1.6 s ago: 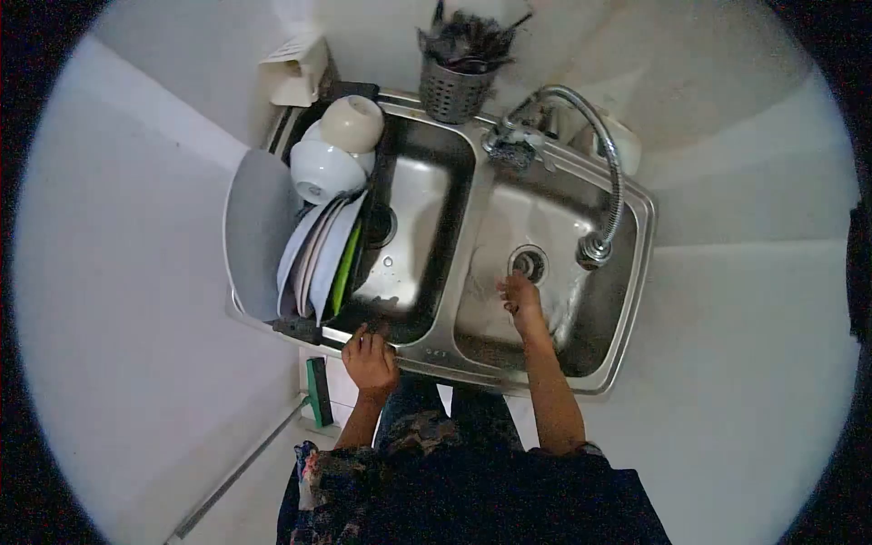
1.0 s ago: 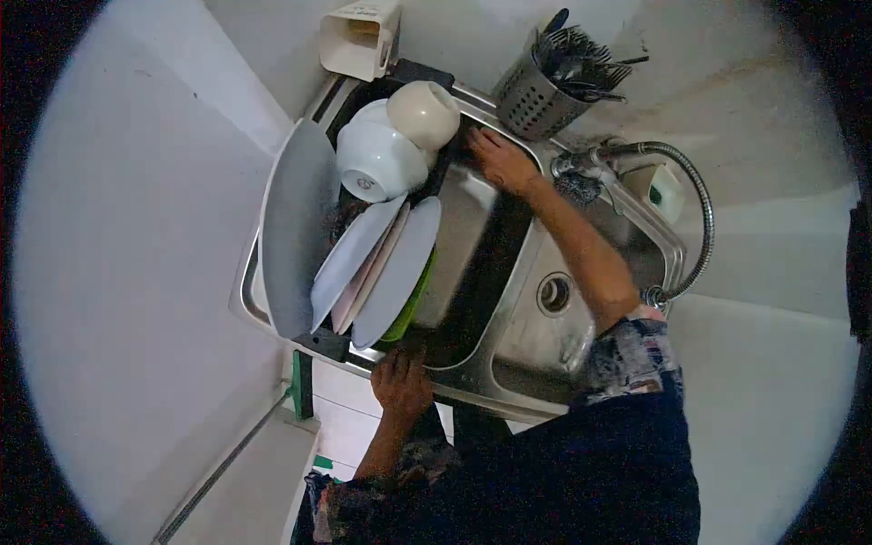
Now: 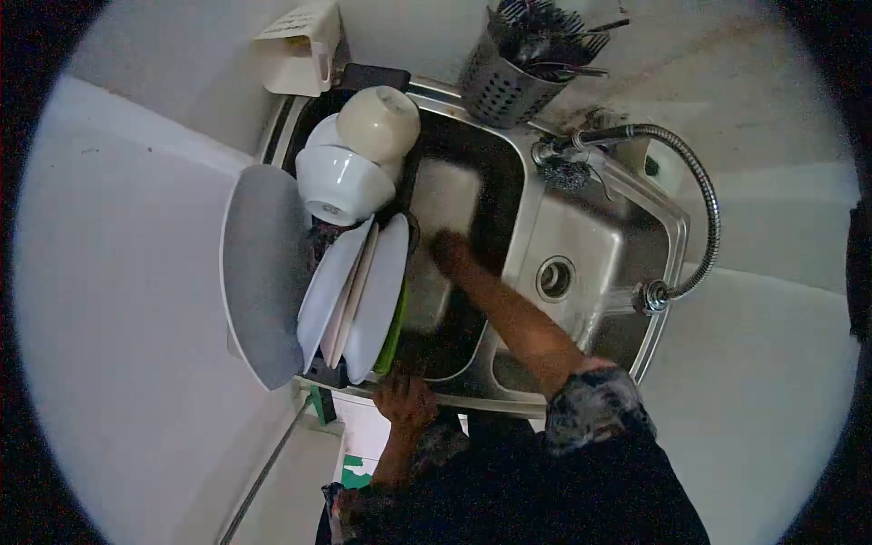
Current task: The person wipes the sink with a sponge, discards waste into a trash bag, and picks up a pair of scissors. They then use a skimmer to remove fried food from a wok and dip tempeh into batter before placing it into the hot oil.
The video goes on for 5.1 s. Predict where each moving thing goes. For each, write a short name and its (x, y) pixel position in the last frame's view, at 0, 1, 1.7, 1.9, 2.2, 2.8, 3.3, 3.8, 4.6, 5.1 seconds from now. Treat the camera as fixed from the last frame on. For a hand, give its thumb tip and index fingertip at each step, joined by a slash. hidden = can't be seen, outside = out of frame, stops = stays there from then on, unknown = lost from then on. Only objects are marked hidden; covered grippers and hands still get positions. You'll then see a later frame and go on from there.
yellow sponge: (440, 245) (413, 311) (390, 315) hidden hidden hidden hidden (428, 189) (468, 241) (464, 374)
right hand: (428, 239)/(431, 229) (405, 313)/(404, 304) (394, 319)/(388, 312) (386, 260)/(384, 248) (379, 296)/(376, 282) (408, 227)/(407, 211) (403, 164)/(400, 156) (422, 194)/(421, 187) (460, 245)/(463, 241) (473, 391)/(460, 380)

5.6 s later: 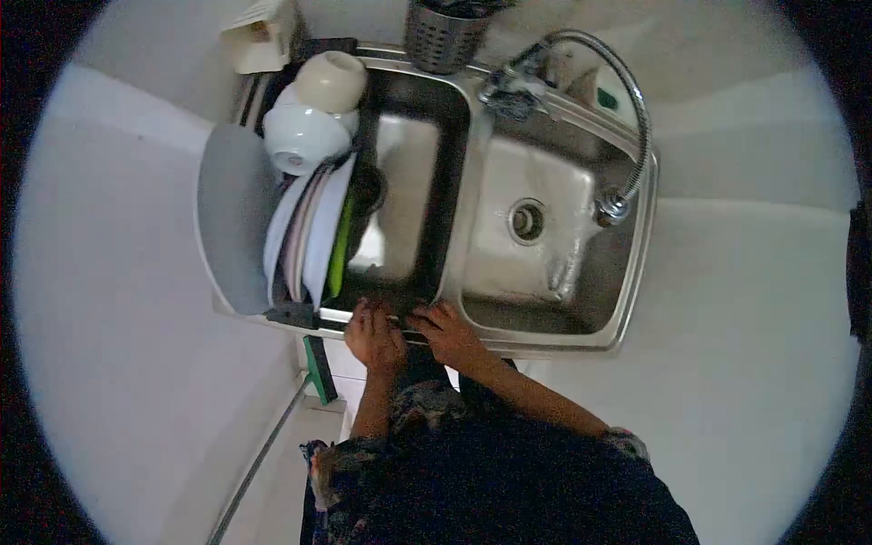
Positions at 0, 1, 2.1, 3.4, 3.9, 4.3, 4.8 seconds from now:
yellow sponge: (417, 320) (550, 311) (489, 199) hidden hidden hidden (525, 234)
right hand: (432, 331)/(416, 322) (545, 316)/(547, 316) (480, 202)/(480, 189) (587, 218)/(585, 228) (552, 117)/(556, 99) (575, 78)/(576, 61) (532, 221)/(527, 214)

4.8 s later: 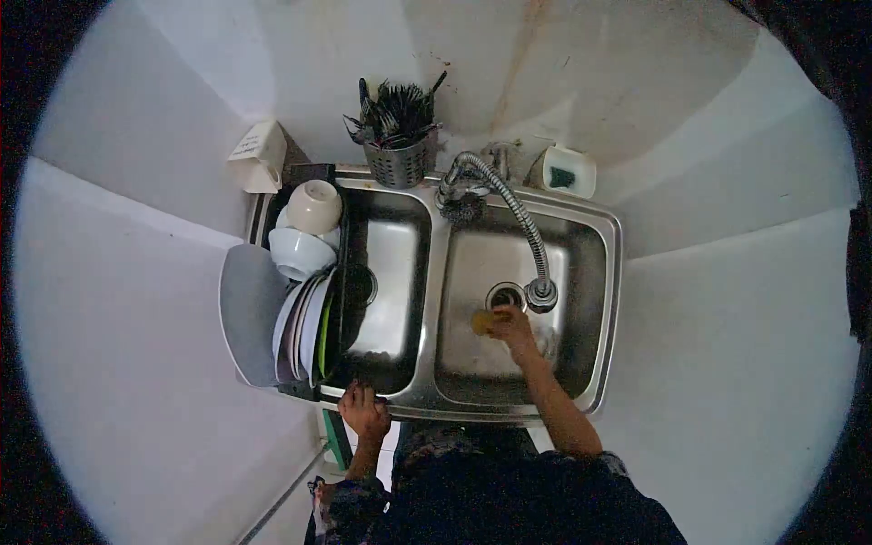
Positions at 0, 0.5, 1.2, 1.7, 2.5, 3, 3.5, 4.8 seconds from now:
yellow sponge: (484, 322) (435, 227) (436, 232) (436, 232) hidden hidden hidden hidden
left hand: (379, 397)/(370, 387) (379, 397)/(369, 386) (382, 393)/(371, 377) (446, 437)/(444, 418) (430, 544)/(430, 537) outside outside outside
right hand: (491, 309)/(488, 303) (445, 229)/(456, 221) (460, 323)/(463, 316) (529, 408)/(551, 389) outside outside outside outside

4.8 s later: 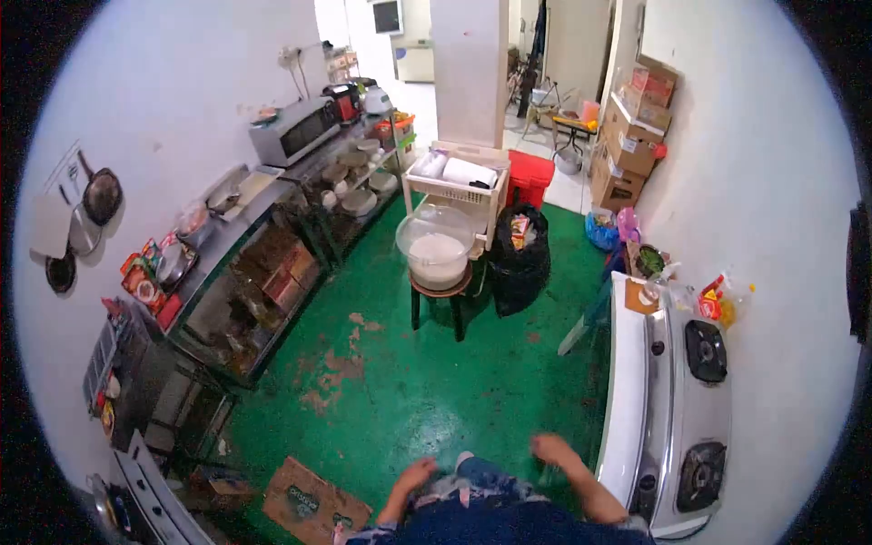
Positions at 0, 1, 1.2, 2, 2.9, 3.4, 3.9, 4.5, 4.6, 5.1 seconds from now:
white-handled scissors: hidden (493, 169) (493, 169) (493, 169) (469, 197) (449, 223) (291, 344) (137, 349) (114, 346) (82, 367)
left hand: (436, 462)/(433, 456) (515, 235)/(504, 240) (518, 229)/(500, 238) (498, 252)/(494, 256) (492, 240)/(488, 251) (435, 217)/(440, 213) (274, 357)/(294, 332) (159, 422)/(168, 407) (155, 435)/(162, 420) (124, 422)/(136, 421)
right hand: (530, 448)/(531, 440) (563, 230)/(563, 232) (552, 210)/(555, 212) (541, 201)/(546, 202) (502, 161)/(500, 155) (457, 211)/(441, 205) (303, 324)/(294, 327) (135, 337)/(135, 337) (113, 335)/(113, 335) (83, 363)/(81, 362)

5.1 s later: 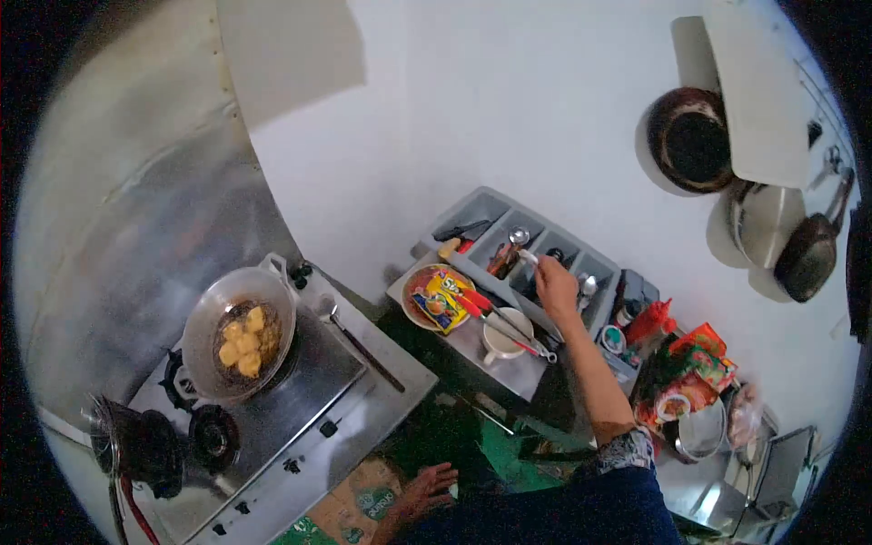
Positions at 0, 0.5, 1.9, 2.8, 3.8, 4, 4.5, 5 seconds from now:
white-handled scissors: (527, 256) (492, 255) (497, 261) stops
wire skimmer with wooden handle: (106, 443) (106, 443) (106, 443) (109, 466) (57, 350) (140, 339) (190, 350) (203, 368)
long metal spatula: (360, 346) (360, 346) (391, 370) (414, 372) (315, 252) (275, 297) (266, 326) (237, 327)
left hand: (433, 469)/(446, 463) (442, 418)/(451, 422) outside unknown
right hand: (538, 266)/(540, 257) (493, 261)/(497, 257) (403, 396)/(402, 388) (427, 412)/(431, 417) (355, 337)/(359, 313) (288, 316)/(284, 301) (227, 302)/(230, 297) (192, 301)/(192, 299)

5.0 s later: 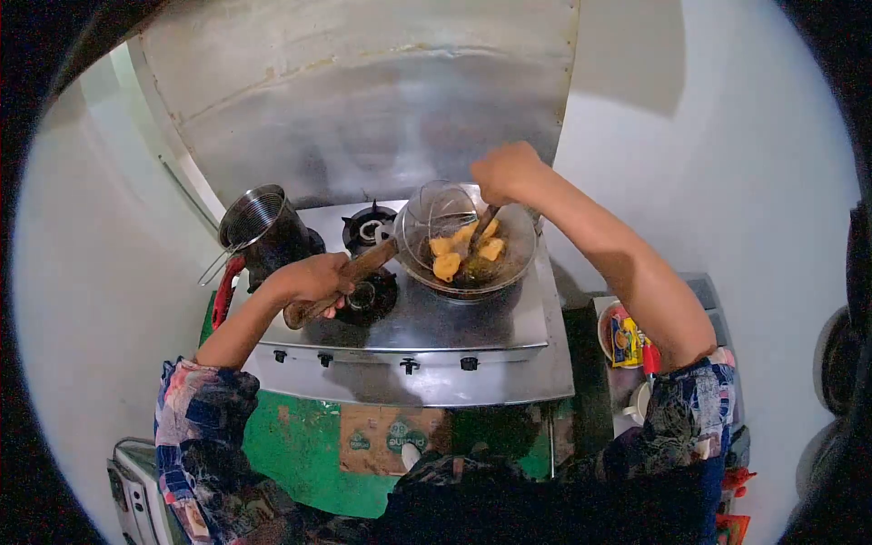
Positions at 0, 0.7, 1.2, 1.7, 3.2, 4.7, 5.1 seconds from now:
wire skimmer with wooden handle: (416, 237) (409, 243) (410, 245) (423, 256) (438, 240) (444, 241) (443, 197)
long metal spatula: (480, 232) (477, 221) (486, 215) (462, 220) (507, 221) (526, 205) (529, 207)
golden fried food pieces: (463, 249) (467, 249) (462, 249) (456, 253) (467, 217) (468, 216) (469, 176)
left hand: (352, 283)/(353, 278) (347, 282)/(349, 282) (347, 284)/(350, 284) (361, 294)/(364, 295) (399, 321)/(402, 314) (408, 316)/(408, 312) (402, 301)/(404, 297)
right hand: (504, 187)/(499, 185) (489, 194)/(491, 191) (510, 189)/(511, 188) (485, 205)/(489, 204) (558, 287)/(556, 258) (576, 285)/(579, 254) (575, 287)/(578, 253)

